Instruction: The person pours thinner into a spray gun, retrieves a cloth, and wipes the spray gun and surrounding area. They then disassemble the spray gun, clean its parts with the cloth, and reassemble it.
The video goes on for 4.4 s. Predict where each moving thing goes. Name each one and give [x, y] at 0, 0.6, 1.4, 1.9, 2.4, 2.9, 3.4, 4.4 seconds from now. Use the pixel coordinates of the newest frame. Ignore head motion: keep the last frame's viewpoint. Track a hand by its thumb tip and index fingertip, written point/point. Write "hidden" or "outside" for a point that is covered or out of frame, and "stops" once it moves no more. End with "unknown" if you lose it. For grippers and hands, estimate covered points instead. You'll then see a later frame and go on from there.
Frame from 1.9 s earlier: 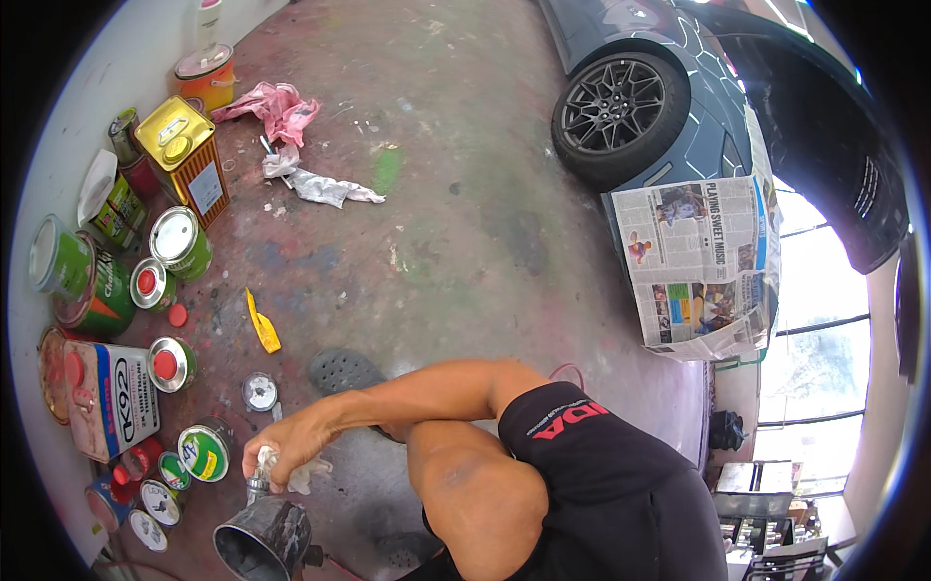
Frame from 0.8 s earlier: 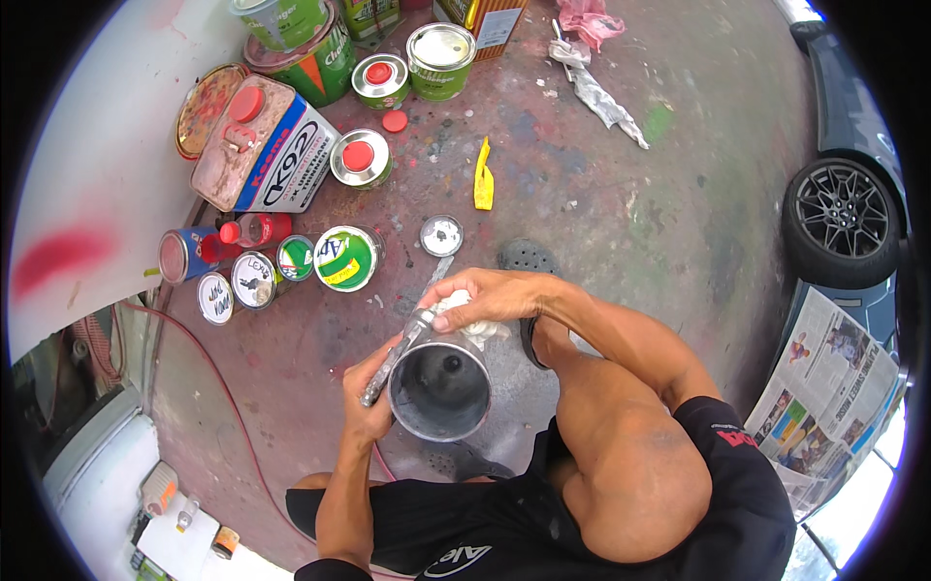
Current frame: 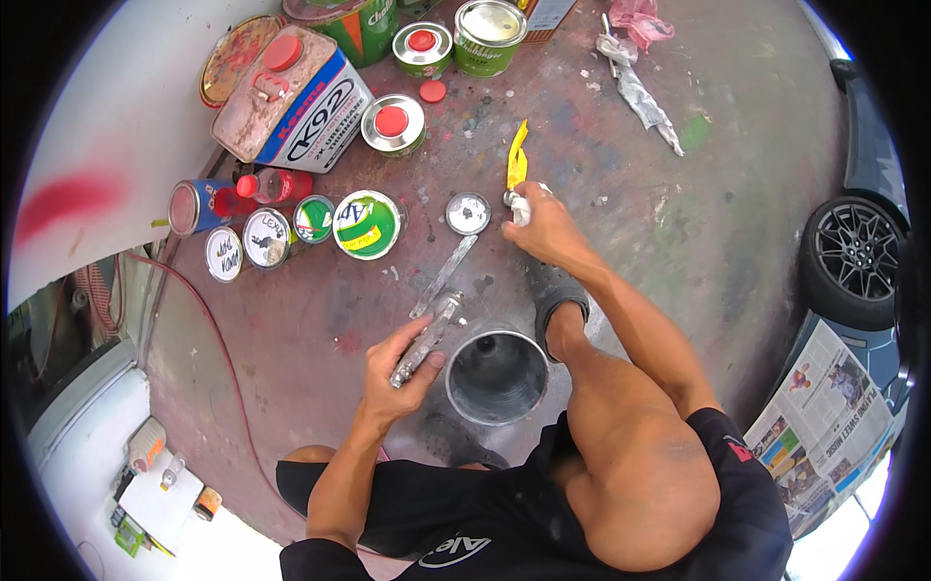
metal spray gun with cup: [468, 363] [471, 401] [415, 359] [427, 347] [424, 319] [427, 291] [468, 267] [513, 272]
white wiping cloth: [521, 208] [438, 323] [452, 237] [515, 190] [577, 136] outside [630, 37] [774, 252]
yellow rectangular thinner can: [545, 15] [545, 15] [545, 15] [545, 15] [545, 15] outside [672, 27] [678, 225]
left hand: [442, 356]/[430, 317] [444, 376]/[439, 347] [408, 363]/[402, 329] [407, 348]/[407, 321] [402, 334]/[392, 311] [406, 309]/[394, 289] [435, 288]/[416, 268] [486, 296]/[459, 274]
right hand: [508, 222]/[512, 197] [419, 303]/[445, 342] [457, 228]/[454, 253] [509, 201]/[508, 192] [555, 137]/[562, 132] outside [693, 70]/[737, 49] [699, 295]/[751, 241]

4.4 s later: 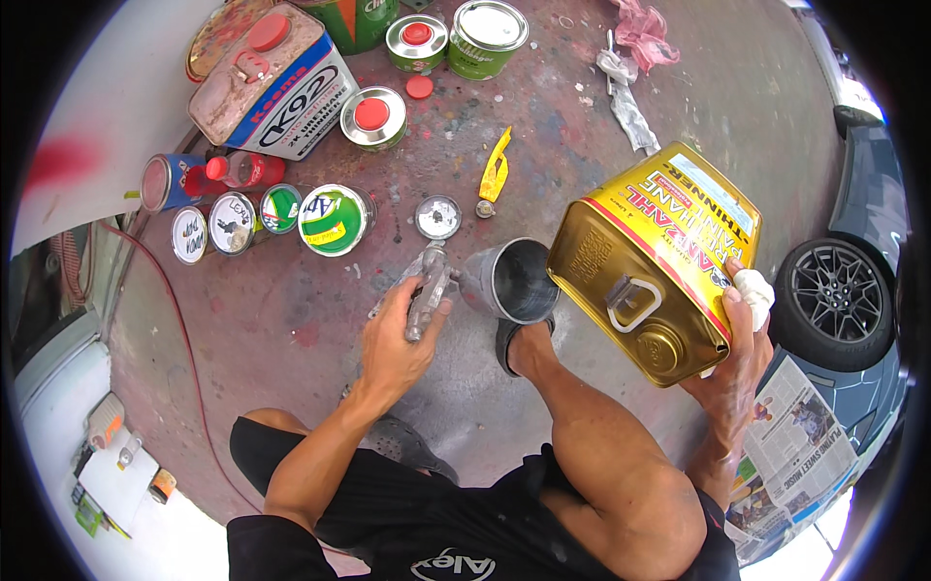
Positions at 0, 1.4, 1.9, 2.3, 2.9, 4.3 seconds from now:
metal spray gun with cup: [477, 283] [458, 276] [382, 305] [371, 292] [389, 283] [389, 283]
white wiping cloth: [752, 296] hidden [626, 105] [606, 167] [587, 236] [594, 246]
yellow rectangular thinner can: [655, 259] [642, 129] [587, 55] [586, 82] stops
left hand: [446, 306]/[421, 280] [414, 301]/[401, 277] [359, 328]/[337, 308] [353, 319]/[333, 301] [349, 327]/[302, 299] [476, 221]/[477, 197]
right hand: [666, 328]/[730, 284] [633, 192]/[693, 158] [574, 75]/[631, 70] [611, 147]/[630, 140] [593, 230]/[590, 232] [598, 232]/[597, 229]

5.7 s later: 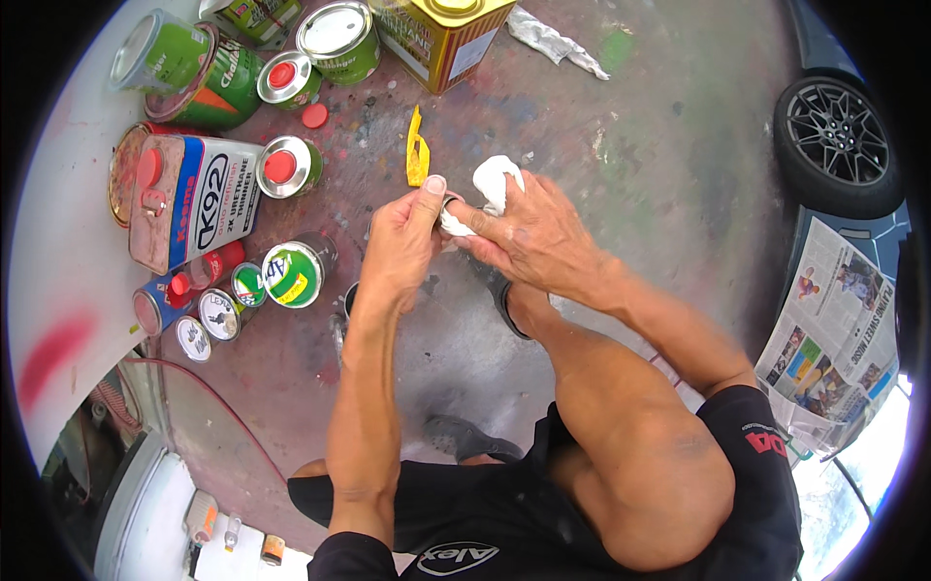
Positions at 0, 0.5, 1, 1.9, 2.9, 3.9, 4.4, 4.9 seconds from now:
metal spray gun with cup: [346, 309] [346, 309] [346, 309] [346, 309] [346, 309] [346, 309] [368, 311] [340, 472]
white wiping cloth: [487, 189] [468, 207] [451, 167] [489, 166] [440, 159] [459, 234] [465, 240] [318, 333]
small metal air cap: [448, 206] [419, 165] [413, 164] [385, 172] hidden [440, 236] [441, 216] [302, 378]
left hand: [432, 173]/[459, 196] [399, 166]/[436, 154] [395, 157]/[434, 156] [346, 168]/[401, 150] [438, 178]/[443, 177] [404, 323]/[379, 296] [358, 357]/[340, 338] [323, 432]/[313, 409]
right hand: [465, 238]/[445, 197] [441, 224]/[426, 186] [435, 205]/[413, 171] [493, 152]/[460, 167] [425, 192]/[420, 171] [433, 255]/[436, 232] [445, 229]/[434, 203] [336, 381]/[291, 369]

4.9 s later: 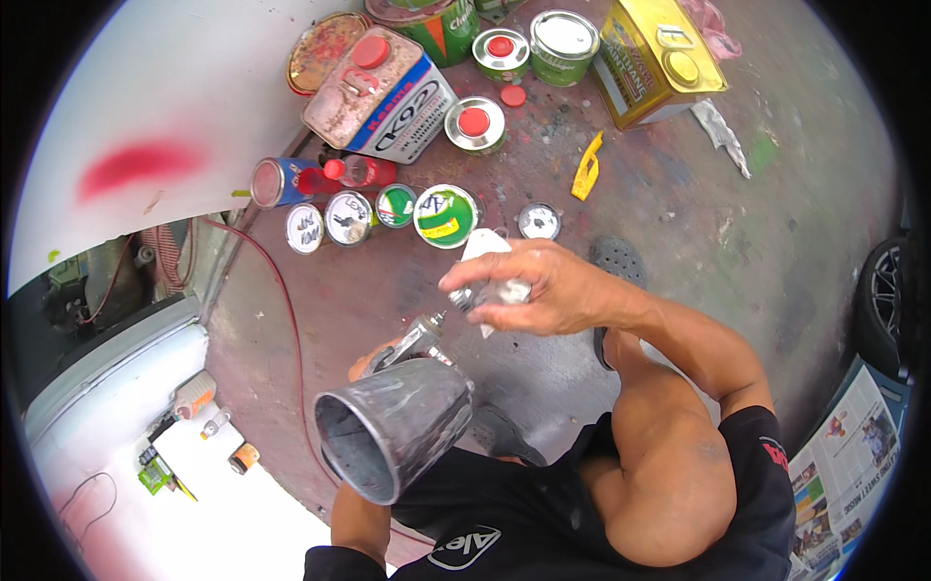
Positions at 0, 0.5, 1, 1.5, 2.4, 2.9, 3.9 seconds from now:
metal spray gun with cup: [400, 410] [375, 396] [382, 389] [403, 389] [392, 384] [473, 401] [545, 390]
white wiping cloth: [492, 267] [461, 279] [461, 276] [482, 283] [507, 296] [530, 279] [560, 285]
small metal air cap: [463, 296] [457, 303] [451, 309] [456, 310] [463, 305] [491, 298] [528, 291]
left hand: [404, 366]/[404, 341] [379, 361]/[379, 332] [383, 361]/[383, 331] [401, 362]/[402, 332] [408, 351]/[407, 320] [462, 361]/[461, 328] [513, 369]/[501, 332]
right hand: [482, 316]/[450, 286] [448, 328]/[416, 320] [452, 337]/[447, 305] [464, 328]/[442, 305] [476, 331]/[460, 298] [479, 291]/[475, 296] [526, 276]/[542, 310]

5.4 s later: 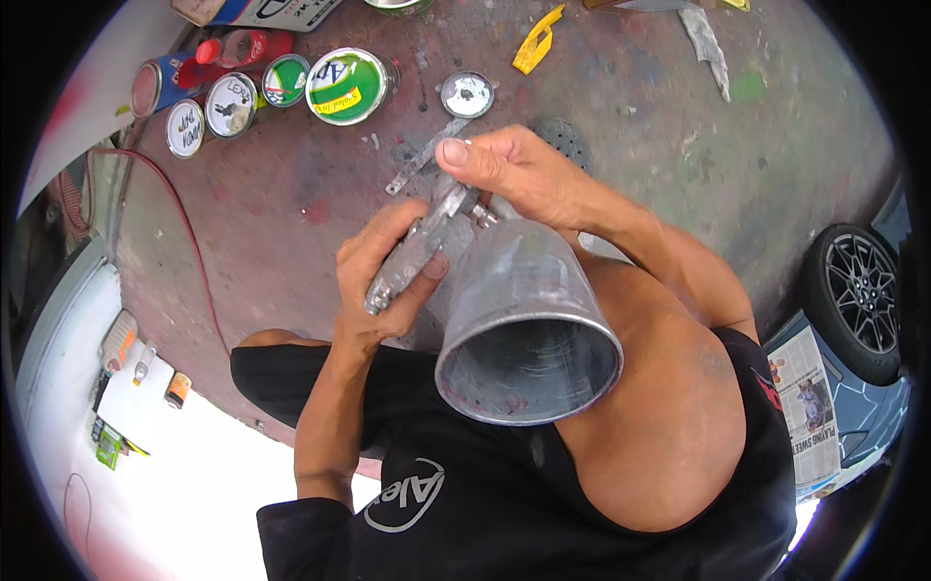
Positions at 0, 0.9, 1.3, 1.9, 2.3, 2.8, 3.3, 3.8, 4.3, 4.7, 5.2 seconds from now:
metal spray gun with cup: [502, 298] [472, 288] [443, 285] [474, 278] [409, 214] [400, 191] [398, 174] [399, 182] [400, 186] [370, 183] [299, 169]
white wiping cloth: hidden [418, 133] [408, 107] [489, 116] [512, 120] [501, 46] [416, 151] [405, 169] [380, 185] [392, 175] [539, 86]
small metal air cap: [458, 186] [430, 168] [427, 156] [392, 164] [378, 168] [364, 169] [364, 159] [359, 167] [357, 170] hidden hidden
round paint-stained cup lid: [467, 94] [467, 94] [467, 94] [467, 94] [467, 94] [479, 85] [424, 163] [433, 169] [425, 177] [391, 177] [310, 144]
left hand: [444, 255]/[429, 211] [428, 248]/[405, 212] [413, 243]/[399, 204] [424, 251]/[410, 215] [377, 226]/[363, 202] [368, 218]/[355, 200] [373, 206]/[357, 192] [376, 212]/[352, 192] [376, 217]/[350, 196] [346, 215]/[320, 198] [297, 207]/[266, 200]
right hand: [428, 154]/[472, 210] [436, 118]/[411, 202] [428, 112]/[380, 181] [402, 164]/[450, 206] [480, 150]/[496, 115] [483, 111]/[488, 63] [442, 218]/[451, 143] [451, 221]/[443, 134] [445, 228]/[421, 134] [430, 223]/[411, 131] [514, 77]/[506, 71]

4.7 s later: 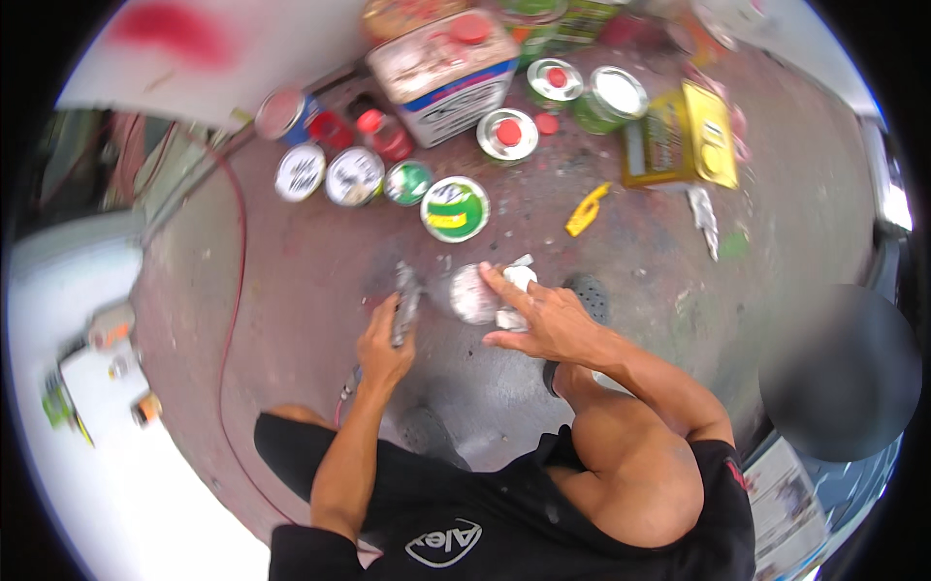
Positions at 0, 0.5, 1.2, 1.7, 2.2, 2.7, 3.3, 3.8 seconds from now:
metal spray gun with cup: [436, 295] [372, 261] [376, 268] stops
white wiping cloth: [516, 288] [607, 251] [409, 258] [518, 194] [590, 157] [524, 91] [419, 17] [419, 17]
round paint-stained cup lid: [476, 293] [390, 243] [405, 243] stops
left hand: [412, 315]/[393, 293] [363, 294]/[335, 275] [429, 204]/[435, 194] [338, 156]/[424, 105] [581, 159]/[519, 100] [566, 215]/[576, 146] [413, 498]/[373, 456] outside
right hand: [494, 337]/[499, 262] [579, 239]/[571, 233] [505, 276]/[416, 175] [336, 186]/[339, 158] [592, 113]/[561, 138] [578, 136]/[545, 149] [425, 159]/[427, 104] [613, 521]/[597, 483]

